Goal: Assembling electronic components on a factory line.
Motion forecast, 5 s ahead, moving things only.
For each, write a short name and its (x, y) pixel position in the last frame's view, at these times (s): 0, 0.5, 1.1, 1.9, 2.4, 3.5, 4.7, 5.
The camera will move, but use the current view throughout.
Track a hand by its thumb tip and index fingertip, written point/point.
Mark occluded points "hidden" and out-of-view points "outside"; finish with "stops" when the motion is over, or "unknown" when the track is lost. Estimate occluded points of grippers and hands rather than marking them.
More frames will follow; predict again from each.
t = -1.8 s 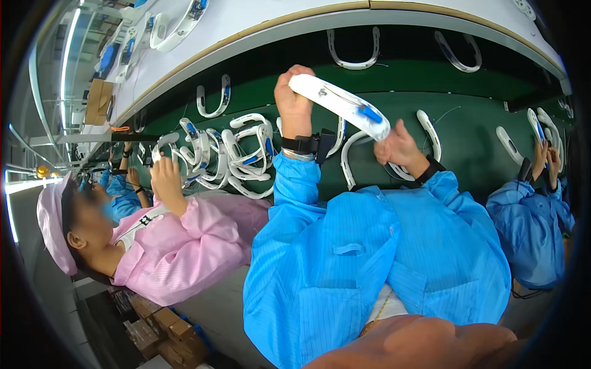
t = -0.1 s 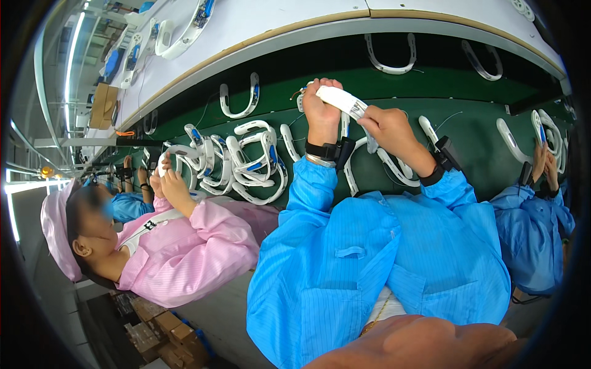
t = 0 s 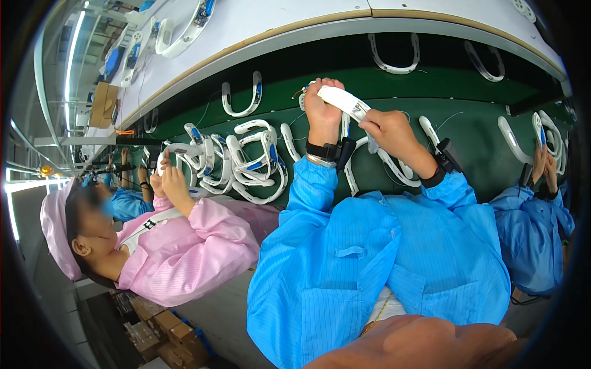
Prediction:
white U-shaped housing with wires: (344, 101) (345, 101) (333, 102) (326, 105) (329, 101) (379, 81) (424, 78) (424, 78)
white U-shaped housing with wires: (242, 114) (242, 114) (242, 114) (242, 114) (242, 114) (242, 114) (324, 120) (380, 179)
left hand: (318, 83)/(321, 84) (316, 84)/(326, 85) (304, 98)/(330, 83) (301, 101)/(323, 86) (308, 100)/(329, 87) (391, 98)/(387, 76) (301, 85)/(309, 77) (334, 104)/(327, 91)
right hand: (364, 127)/(367, 125) (369, 128)/(367, 123) (375, 136)/(376, 120) (374, 135)/(373, 120) (376, 136)/(377, 115) (399, 73)/(410, 66) (419, 104)/(398, 94) (436, 118)/(427, 113)

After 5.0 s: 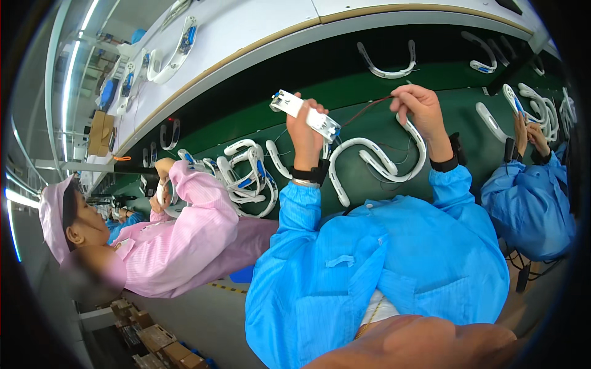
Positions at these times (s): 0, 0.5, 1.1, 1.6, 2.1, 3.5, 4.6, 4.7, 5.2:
white U-shaped housing with wires: (307, 114) (339, 94) (406, 94) (401, 107) (390, 106) (366, 120) (339, 91) (337, 89) (333, 87)
left hand: (308, 106)/(301, 96) (358, 117)/(347, 105) (356, 100)/(354, 102) (321, 98)/(334, 103) (320, 102)/(332, 107) (317, 113)/(333, 113) (348, 113)/(340, 108) (349, 113)/(340, 107) (360, 118)/(352, 109)
right hand: (403, 100)/(395, 98) (371, 127)/(375, 135) (396, 130)/(395, 131) (386, 142)/(385, 142) (383, 138)/(384, 141) (377, 140)/(371, 129) (368, 132)/(369, 113) (371, 135)/(370, 115) (373, 138)/(372, 130)

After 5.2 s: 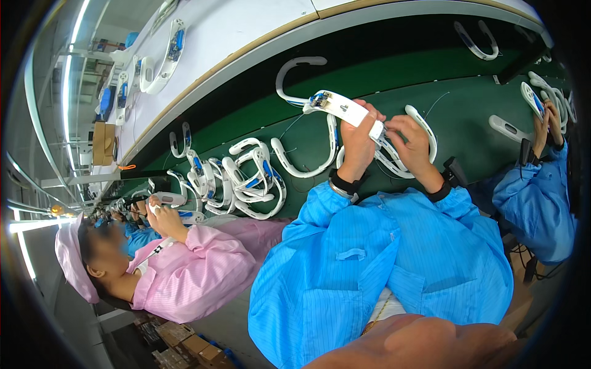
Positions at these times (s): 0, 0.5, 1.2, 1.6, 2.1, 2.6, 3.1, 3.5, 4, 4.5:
white U-shaped housing with wires: (347, 110) (342, 110) (362, 109) (383, 131) (334, 101) (330, 103) (346, 104) (343, 106) (339, 101) (346, 102)
left hand: (375, 116)/(366, 106) (377, 120)/(368, 108) (391, 134)/(390, 128) (394, 131)/(398, 122) (281, 81)/(296, 77) (280, 96)/(301, 85) (304, 91)/(328, 83) (326, 93)/(327, 84) (357, 102)/(345, 84) (362, 111)/(357, 93)
right hand: (389, 136)/(388, 129) (390, 139)/(390, 133) (372, 110)/(378, 117) (377, 63)/(376, 70) (402, 135)/(380, 142) (446, 109)/(442, 106) (373, 130)/(375, 132) (378, 127)/(381, 130) (380, 126)/(381, 131) (392, 114)/(392, 119)

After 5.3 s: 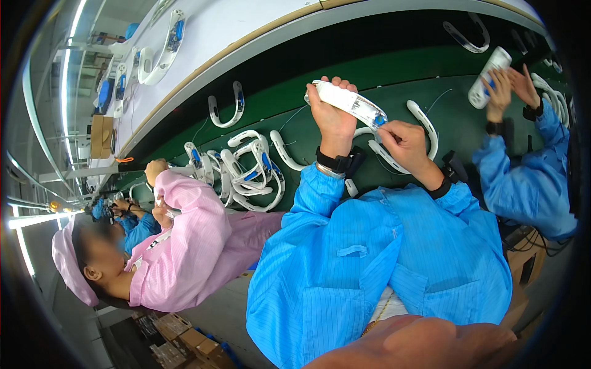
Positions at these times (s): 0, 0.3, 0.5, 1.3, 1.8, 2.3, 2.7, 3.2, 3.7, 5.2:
white U-shaped housing with wires: (349, 101) (352, 101) (354, 104) (351, 96) (355, 94) (352, 101) (350, 99) (393, 105) (377, 76) (491, 73)
white U-shaped housing with wires: (227, 125) (227, 125) (227, 125) (227, 125) (227, 125) (227, 125) (227, 125) (227, 125) (227, 125) (309, 96)
left hand: (309, 85)/(326, 85) (310, 85)/(328, 85) (311, 87)/(330, 86) (322, 91)/(344, 84) (323, 100)/(351, 85) (322, 106)/(352, 89) (364, 105)/(361, 91) (385, 102)/(384, 95) (361, 77)/(369, 79) (289, 85)/(290, 76)

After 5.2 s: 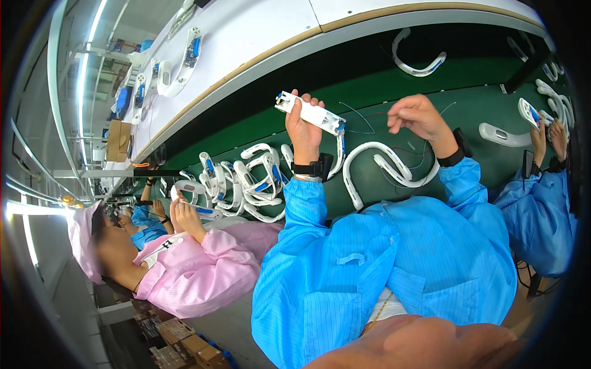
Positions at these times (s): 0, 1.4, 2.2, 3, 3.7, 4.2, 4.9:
white U-shaped housing with wires: (312, 113) (348, 117) (365, 135) (356, 125) (360, 124) (354, 117) (360, 103)
left hand: (297, 102)/(298, 94) (351, 113)/(344, 101) (316, 104)/(330, 105) (341, 113)/(346, 104) (348, 114)/(354, 106) (369, 122)/(358, 106) (391, 135)/(387, 120)
right hand: (398, 117)/(388, 116) (398, 136)/(398, 134) (394, 150)/(394, 146) (385, 147)/(389, 141) (389, 143)/(392, 140) (388, 146)/(392, 144) (372, 103)/(384, 104)

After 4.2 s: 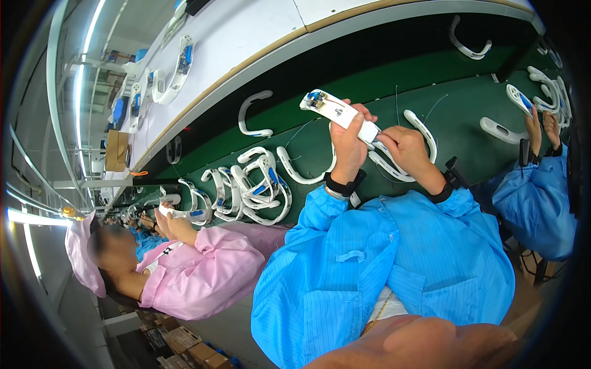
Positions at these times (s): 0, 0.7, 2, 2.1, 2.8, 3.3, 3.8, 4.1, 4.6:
white U-shaped housing with wires: (342, 113) (347, 100) (331, 117) (327, 123) (316, 126) (347, 122) (347, 124) (350, 119) (338, 113)
left hand: (359, 119)/(348, 103) (383, 130)/(378, 116) (282, 103)/(286, 100) (263, 105)/(266, 98) (271, 109)/(276, 108) (304, 99)/(319, 97) (309, 101)/(325, 100) (331, 109)/(345, 103) (367, 120)/(353, 106)
right hand: (380, 142)/(384, 139) (362, 100)/(374, 100) (423, 122)/(417, 121) (433, 109)/(429, 105) (447, 154)/(439, 153) (381, 158)/(388, 160) (378, 162)/(386, 162) (375, 152)/(382, 151) (378, 146)/(377, 132)

